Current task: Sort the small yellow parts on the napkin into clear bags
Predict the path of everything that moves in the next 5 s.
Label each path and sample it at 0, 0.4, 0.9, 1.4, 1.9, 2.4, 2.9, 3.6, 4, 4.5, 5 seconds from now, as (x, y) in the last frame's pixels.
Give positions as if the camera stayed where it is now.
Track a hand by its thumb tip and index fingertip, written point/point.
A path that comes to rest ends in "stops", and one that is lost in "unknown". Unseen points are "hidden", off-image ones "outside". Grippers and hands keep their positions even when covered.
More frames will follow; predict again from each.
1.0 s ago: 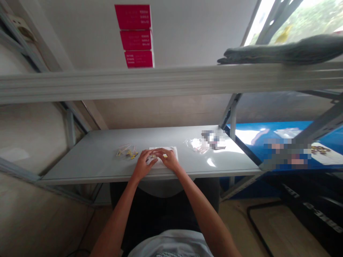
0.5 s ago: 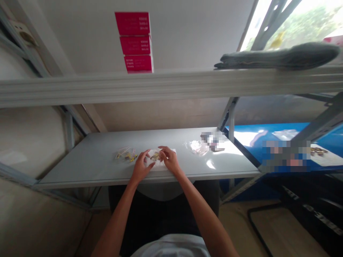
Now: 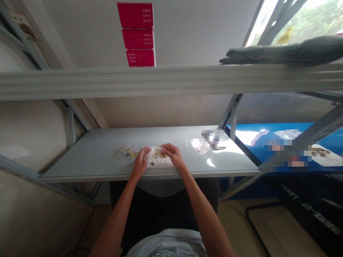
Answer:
left hand: (147, 155)/(150, 149) (156, 158)/(149, 147) (155, 155)/(151, 148) (157, 158)/(154, 149) (154, 154)/(150, 147) (156, 157)/(153, 148) (157, 157)/(152, 151) (159, 159)/(155, 151) (153, 153)/(150, 147) (154, 154)/(153, 147) (159, 158)/(157, 154)
right hand: (162, 151)/(161, 148) (157, 155)/(154, 155) (168, 150)/(163, 149) (167, 152)/(164, 154) (169, 150)/(165, 148) (165, 152)/(163, 153) (166, 149)/(162, 150) (161, 153)/(160, 154) (165, 152)/(161, 149) (163, 152)/(161, 153) (161, 153)/(158, 154)

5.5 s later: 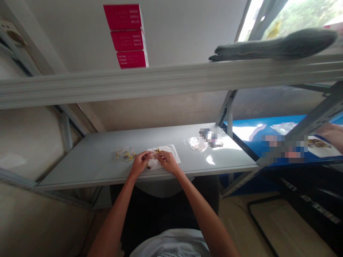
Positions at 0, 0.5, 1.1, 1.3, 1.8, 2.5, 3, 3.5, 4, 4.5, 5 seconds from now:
small clear plastic bag: (152, 160) (156, 158) (152, 162) (151, 163) (152, 164) (151, 164) (152, 164) (152, 165) (153, 164) (123, 151) (124, 151)
left hand: (152, 155)/(153, 154) (154, 157)/(153, 158) (150, 154)/(150, 158) (151, 155)/(150, 156) (152, 156)/(152, 158) (151, 155)/(150, 158) (151, 155)/(151, 158) (154, 156)/(154, 158) (152, 155)/(152, 157) (125, 148)/(123, 145) (132, 153)/(135, 151)
right hand: (155, 155)/(153, 158) (162, 148)/(162, 149) (154, 154)/(156, 156) (153, 155)/(155, 158) (153, 158)/(153, 160) (155, 156)/(154, 162) (155, 154)/(156, 162) (155, 156)/(155, 161) (156, 154)/(156, 158) (176, 147)/(173, 147) (188, 147)/(188, 139)

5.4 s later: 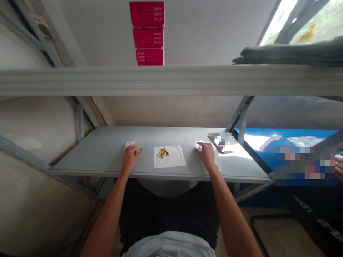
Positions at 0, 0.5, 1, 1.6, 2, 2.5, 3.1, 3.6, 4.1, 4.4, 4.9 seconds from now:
small clear plastic bag: (200, 146) (202, 146) (160, 152) (159, 154) (160, 155) (158, 155) stops
left hand: (138, 150)/(141, 147) (140, 149)/(139, 144) (158, 152)/(157, 146) (154, 150)/(153, 146) (167, 163)/(164, 149) (166, 161)/(162, 150) (165, 160)/(163, 151) (159, 154)/(160, 159) (161, 158)/(162, 152) (160, 156)/(161, 152) (159, 155)/(161, 152)
right hand: (198, 148)/(197, 144) (196, 144)/(198, 139) (163, 152)/(162, 146) (164, 154)/(169, 144) (164, 154)/(168, 145) (167, 152)/(167, 147) (162, 155)/(160, 145) (161, 156)/(159, 150) (161, 154)/(160, 153) (159, 157)/(158, 157) (161, 155)/(158, 156)

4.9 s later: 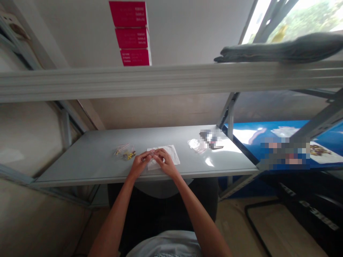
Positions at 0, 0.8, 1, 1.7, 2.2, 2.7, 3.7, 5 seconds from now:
small clear plastic bag: (152, 158) (148, 157) (148, 157) (148, 157) (150, 158) (145, 156) (149, 157) (145, 158)
left hand: (152, 156)/(154, 152) (154, 158)/(152, 150) (155, 159)/(152, 151) (155, 160)/(152, 152) (156, 160)/(154, 153) (147, 153)/(148, 149) (154, 157)/(153, 152) (149, 153)/(148, 148)
right hand: (155, 156)/(152, 158) (165, 154)/(163, 152) (164, 153)/(162, 153) (163, 155)/(161, 155) (158, 156)/(154, 156) (163, 154)/(160, 153) stops

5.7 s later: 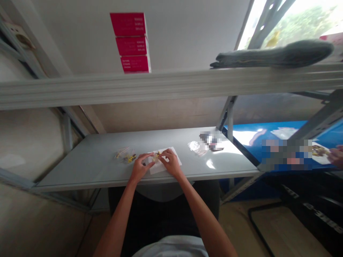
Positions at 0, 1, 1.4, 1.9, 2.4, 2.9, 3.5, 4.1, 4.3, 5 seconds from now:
small clear plastic bag: (150, 161) (147, 163) (148, 166) (148, 166) (147, 164) (147, 165) (148, 165) (154, 162) (163, 162) (159, 169)
left hand: (155, 162)/(154, 154) (148, 156)/(147, 152) (153, 160)/(153, 157) (152, 159)/(152, 156) (149, 156)/(149, 153) (149, 156)/(149, 154) (151, 158)/(152, 155) (149, 157)/(150, 153) (150, 159)/(150, 152) (153, 159)/(154, 162)
right hand: (160, 156)/(159, 157) (160, 160)/(157, 160) (160, 156)/(159, 157) (157, 159)/(155, 160) (160, 161)/(156, 160) (159, 162)/(156, 160) (160, 158)/(159, 158) (161, 156)/(160, 159) (172, 151)/(169, 157) (158, 159)/(158, 160)

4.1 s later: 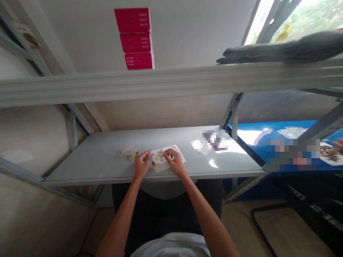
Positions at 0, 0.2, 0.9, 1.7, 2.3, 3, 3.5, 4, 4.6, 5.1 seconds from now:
small clear plastic bag: (156, 160) (165, 160) (161, 166) (159, 168) (159, 166) (157, 168) (156, 169) (158, 167) (124, 146) (129, 150)
left hand: (152, 154)/(152, 151) (153, 156)/(152, 150) (156, 157)/(157, 160) (157, 159)/(157, 160) (157, 158)/(157, 160) (158, 160)/(158, 161) (158, 160)/(158, 161) (156, 158)/(158, 160) (127, 148)/(121, 143) (138, 152)/(136, 148)
right hand: (164, 153)/(163, 157) (175, 149)/(172, 155) (161, 157)/(161, 158) (160, 158)/(160, 162) (161, 157)/(161, 160) (161, 159)/(160, 163) (159, 159)/(159, 164) (162, 157)/(162, 163) (169, 151)/(166, 159) (177, 151)/(175, 155)

